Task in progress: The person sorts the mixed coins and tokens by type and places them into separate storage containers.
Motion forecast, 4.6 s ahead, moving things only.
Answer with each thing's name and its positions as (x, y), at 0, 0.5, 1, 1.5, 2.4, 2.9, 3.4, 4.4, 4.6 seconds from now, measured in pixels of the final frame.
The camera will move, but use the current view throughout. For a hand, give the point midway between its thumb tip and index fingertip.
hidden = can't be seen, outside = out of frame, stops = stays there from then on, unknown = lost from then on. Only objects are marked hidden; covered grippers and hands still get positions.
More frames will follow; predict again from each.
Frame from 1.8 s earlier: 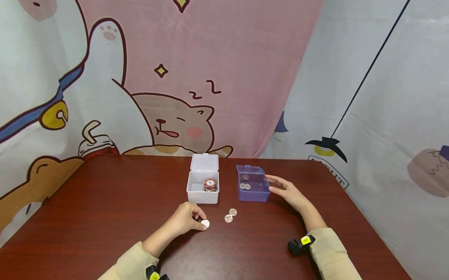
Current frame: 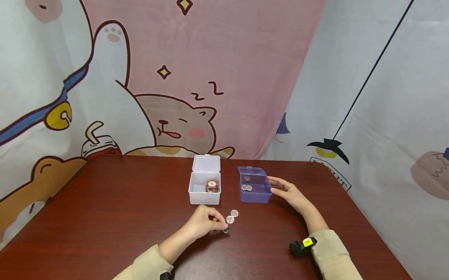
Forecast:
silver coin: (227, 230) (240, 220) (249, 199) (252, 182) (251, 179) (250, 180) hidden hidden hidden
left hand: (230, 227) (244, 218) (251, 198) (255, 181) (254, 178) (254, 179) (254, 178) (257, 183) (257, 186)

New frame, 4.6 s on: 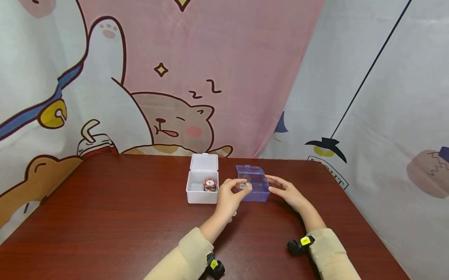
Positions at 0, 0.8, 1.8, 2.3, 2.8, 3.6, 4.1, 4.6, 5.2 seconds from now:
silver coin: (229, 219) (229, 219) hidden hidden hidden (229, 218) (228, 219) (231, 221) (243, 214)
silver coin: (234, 213) hidden (233, 212) (233, 212) (255, 219) stops
left hand: (255, 185) (248, 204) (239, 213) (239, 213) (239, 217) (236, 221) (235, 222) (238, 218) (248, 211)

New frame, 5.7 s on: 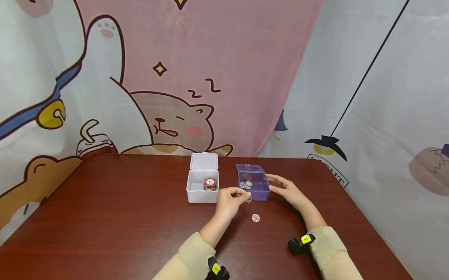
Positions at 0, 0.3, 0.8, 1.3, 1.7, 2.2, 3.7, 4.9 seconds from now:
silver coin: (249, 199) (250, 188) (250, 180) (249, 178) hidden hidden hidden hidden
left hand: (254, 195) (255, 187) (255, 178) (252, 175) (251, 175) (251, 175) (262, 212) (263, 220)

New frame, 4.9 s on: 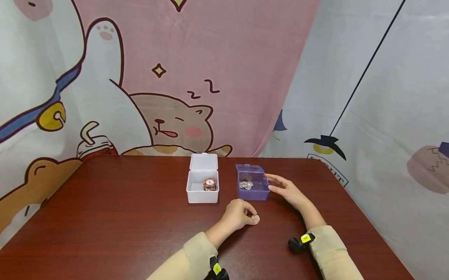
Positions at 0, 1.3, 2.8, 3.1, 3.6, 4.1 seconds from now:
silver coin: (256, 219) (256, 211) (250, 178) (249, 177) (248, 177) hidden
left hand: (262, 220) (260, 210) (253, 177) stops

